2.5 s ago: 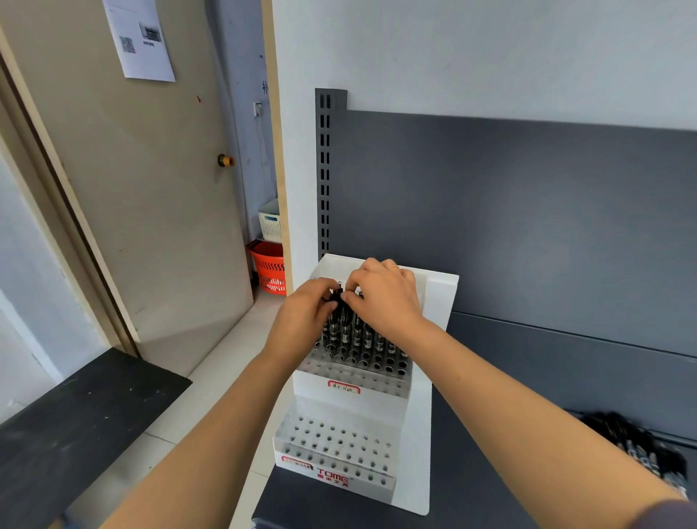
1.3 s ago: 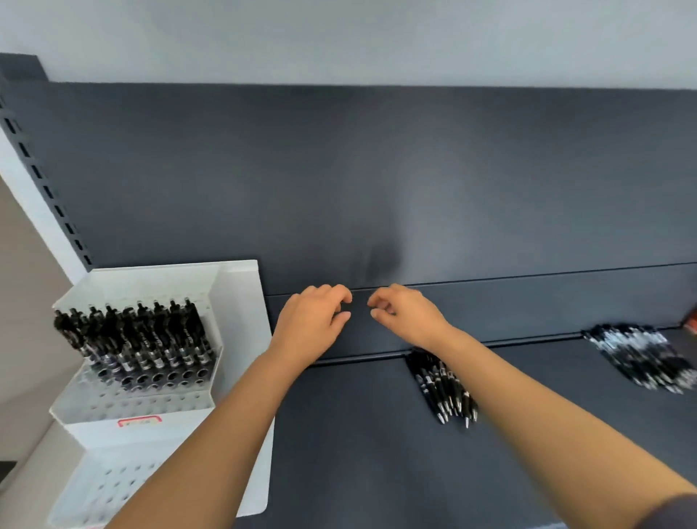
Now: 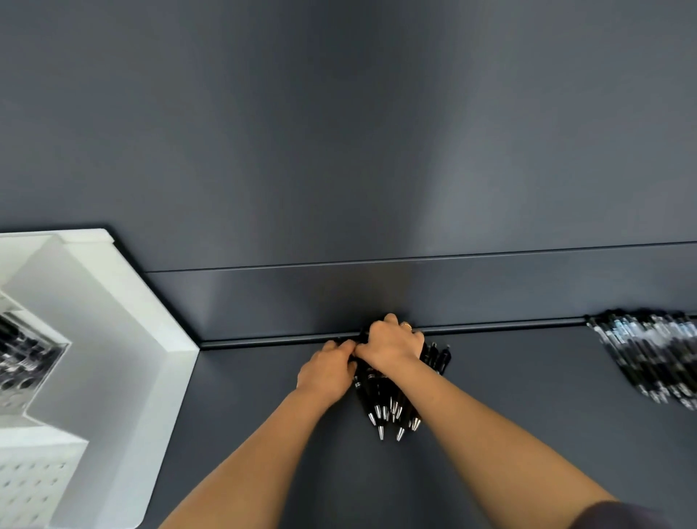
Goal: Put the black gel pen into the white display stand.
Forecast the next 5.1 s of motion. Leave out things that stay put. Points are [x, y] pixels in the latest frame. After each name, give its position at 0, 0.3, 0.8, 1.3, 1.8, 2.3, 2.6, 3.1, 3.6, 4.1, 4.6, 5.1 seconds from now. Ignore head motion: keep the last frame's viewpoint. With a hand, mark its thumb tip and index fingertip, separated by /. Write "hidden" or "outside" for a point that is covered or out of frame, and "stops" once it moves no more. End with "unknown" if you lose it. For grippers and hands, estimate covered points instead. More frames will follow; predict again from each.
black gel pen: [363, 390] [330, 396] [318, 346] [208, 312] outside outside outside outside outside hidden hidden hidden
black gel pen: hidden [365, 383] [356, 351] [251, 336] outside outside outside outside outside hidden hidden hidden
left hand: [354, 361]/[352, 351] [331, 361]/[329, 354] [325, 334]/[334, 315] [215, 297]/[218, 286] outside outside outside outside outside [53, 275]/[66, 262] [330, 323]/[335, 312] [371, 379]/[376, 356]
right hand: [357, 345]/[373, 341] [354, 348]/[369, 344] [348, 326]/[344, 311] [236, 282]/[234, 297] outside outside outside outside outside [108, 262]/[124, 258] [374, 328]/[371, 325] [407, 351]/[399, 351]

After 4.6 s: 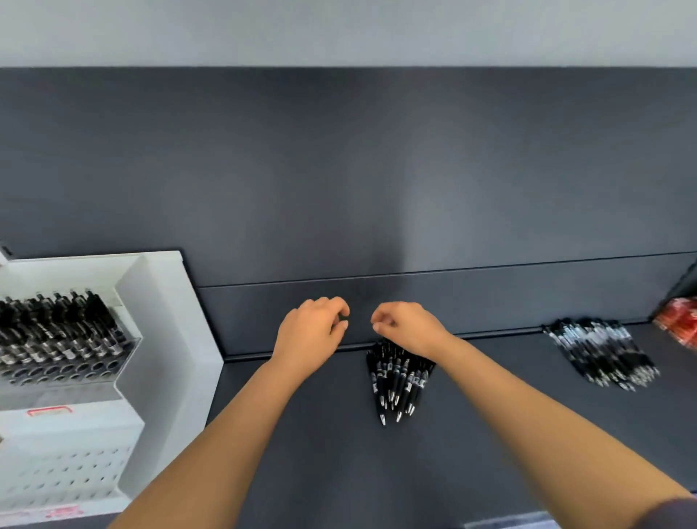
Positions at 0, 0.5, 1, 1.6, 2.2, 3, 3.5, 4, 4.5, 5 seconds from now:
black gel pen: [376, 387] [376, 387] [356, 390] [322, 405] [281, 324] [24, 344] [18, 329] [38, 349] [29, 354] hidden
black gel pen: hidden hidden [372, 381] [367, 361] [310, 342] [82, 320] [83, 328] [84, 339] [89, 343] hidden
left hand: [344, 314]/[346, 308] [373, 375]/[376, 359] [355, 370]/[350, 367] [323, 377]/[324, 360] [285, 315]/[292, 311] [51, 302]/[35, 287] [56, 294]/[38, 280] [54, 311]/[66, 302] [54, 299]/[59, 280] [236, 293]/[239, 282]
right hand: [375, 324]/[372, 324] [400, 349]/[394, 352] [369, 352]/[382, 347] [363, 353]/[368, 350] [300, 308]/[305, 317] [80, 267]/[72, 278] [78, 280]/[76, 290] [75, 304]/[75, 309] [75, 311]/[86, 304] [253, 298]/[260, 292]

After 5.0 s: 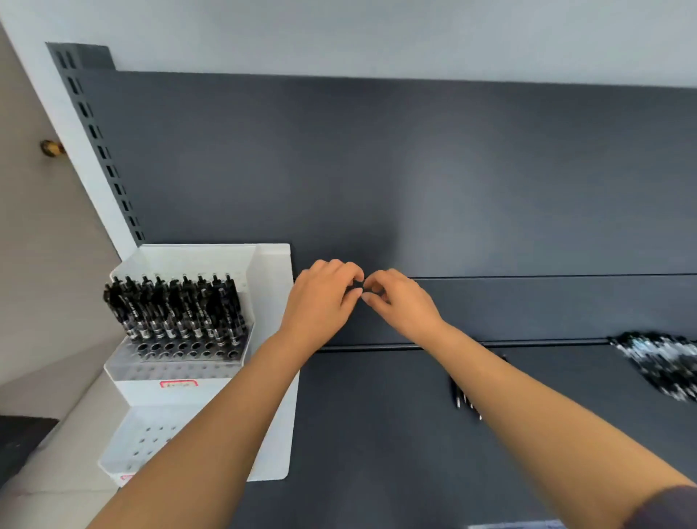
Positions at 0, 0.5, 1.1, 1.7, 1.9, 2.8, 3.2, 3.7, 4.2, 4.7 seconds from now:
black gel pen: hidden [467, 373] [460, 380] [443, 385] [436, 383] [412, 333] [321, 328] [141, 309] [171, 322] [161, 329]
black gel pen: hidden hidden hidden [466, 374] [469, 362] [429, 327] [327, 326] [192, 316] [196, 318] [200, 324]
left hand: [357, 285]/[358, 275] [458, 322]/[457, 314] [461, 365]/[459, 349] [440, 369]/[438, 363] [435, 366]/[436, 353] [408, 299]/[411, 290] [317, 281]/[316, 260] [151, 279]/[139, 262] [181, 303]/[181, 279] [179, 300]/[186, 283]
right hand: [361, 292]/[364, 286] [470, 324]/[466, 324] [495, 351]/[497, 355] [463, 348]/[469, 342] [463, 336]/[469, 337] [421, 291]/[418, 298] [321, 275]/[314, 282] [178, 270]/[177, 280] [182, 277]/[191, 279] [187, 289]/[192, 290]

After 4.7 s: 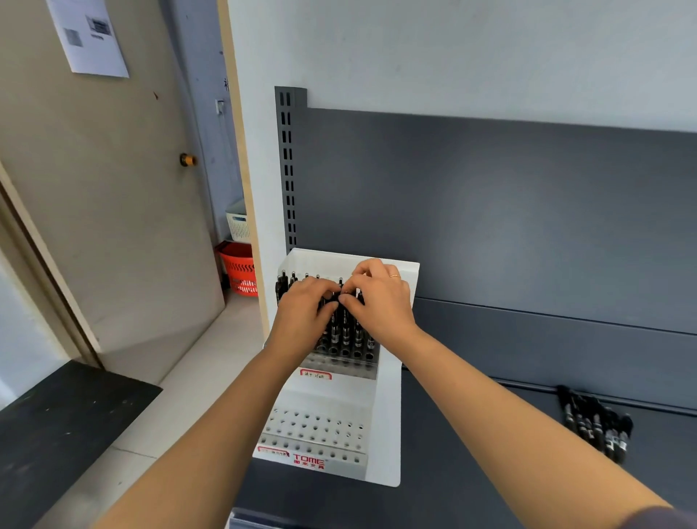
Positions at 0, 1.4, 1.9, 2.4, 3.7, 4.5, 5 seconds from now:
black gel pen: hidden [582, 422] [557, 423] [538, 407] [370, 300] [310, 303] [310, 319]
black gel pen: hidden hidden [585, 433] [593, 432] [400, 328] [328, 317] [323, 320]
left hand: [334, 300]/[340, 287] [585, 418]/[581, 401] [561, 421]/[559, 400] [544, 413]/[536, 394] [370, 282]/[369, 264] [317, 287]/[314, 262] [308, 291]/[309, 284]
right hand: [341, 291]/[342, 293] [619, 412]/[611, 410] [573, 413]/[580, 402] [592, 401]/[598, 402] [409, 277]/[408, 284] [323, 282]/[324, 285] [317, 285]/[320, 289]

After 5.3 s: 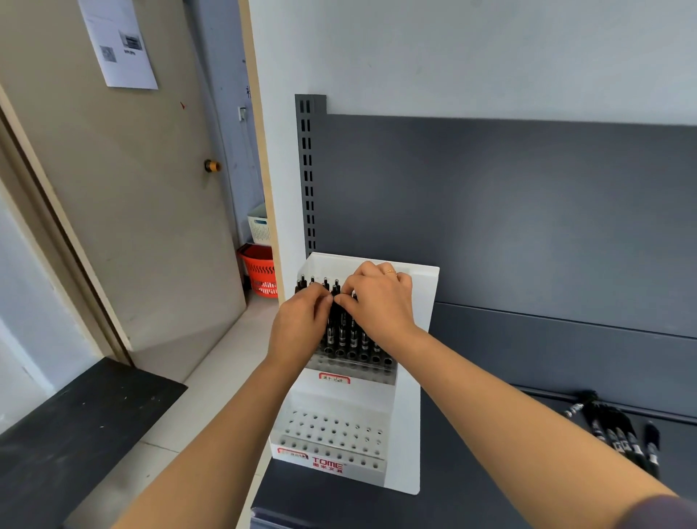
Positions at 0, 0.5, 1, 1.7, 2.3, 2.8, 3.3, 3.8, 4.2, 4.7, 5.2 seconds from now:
black gel pen: [573, 411] [573, 411] [573, 411] [579, 408] [542, 411] [560, 386] [526, 350] [394, 329] [297, 301] [304, 301] [307, 322]
black gel pen: hidden hidden [609, 437] [609, 437] [597, 438] [626, 407] [577, 385] [435, 353] [335, 313] [319, 313] [319, 320]
left hand: [327, 295]/[327, 300] [434, 284]/[439, 277] [596, 339]/[597, 330] [580, 418]/[576, 392] [551, 415]/[541, 399] [564, 394]/[565, 381] [535, 351]/[531, 341] [397, 303]/[391, 288] [305, 278]/[298, 241] [311, 289]/[309, 259] [305, 294]/[310, 286]
right hand: [335, 290]/[341, 292] [447, 287]/[442, 283] [606, 341]/[593, 338] [628, 410]/[616, 407] [584, 416]/[581, 399] [609, 388]/[613, 385] [554, 344]/[552, 350] [421, 296]/[418, 307] [332, 275]/[327, 284] [313, 276]/[317, 275] [315, 286]/[315, 286]

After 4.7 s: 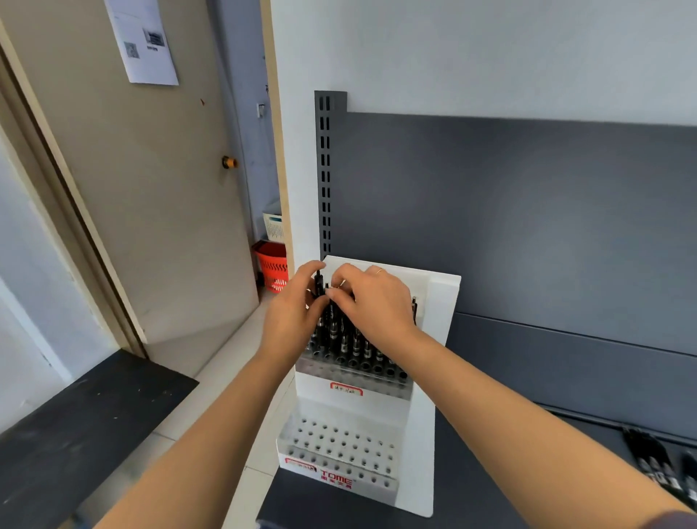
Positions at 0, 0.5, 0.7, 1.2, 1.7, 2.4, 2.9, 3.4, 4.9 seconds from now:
black gel pen: [317, 308] [320, 329] [320, 329] hidden hidden hidden hidden hidden hidden
black gel pen: [673, 484] [673, 484] [673, 484] [673, 484] [673, 484] [648, 486] [594, 467] [604, 409] [304, 308]
black gel pen: hidden hidden hidden hidden [669, 484] [669, 484] [642, 484] [650, 444] [345, 319]
left hand: [325, 295]/[324, 264] [319, 300]/[324, 292] [320, 297]/[325, 292] [453, 286]/[453, 280] [663, 383]/[657, 377] [646, 461]/[631, 454] [591, 438]/[589, 426] [596, 410]/[598, 394] [307, 284]/[301, 271]
right hand: [327, 283]/[332, 281] [329, 293]/[329, 293] [328, 294]/[330, 295] [463, 291]/[457, 285] [673, 386]/[660, 382] [695, 455]/[678, 456] [624, 436]/[632, 427] [649, 387]/[641, 398] [357, 261]/[351, 271]

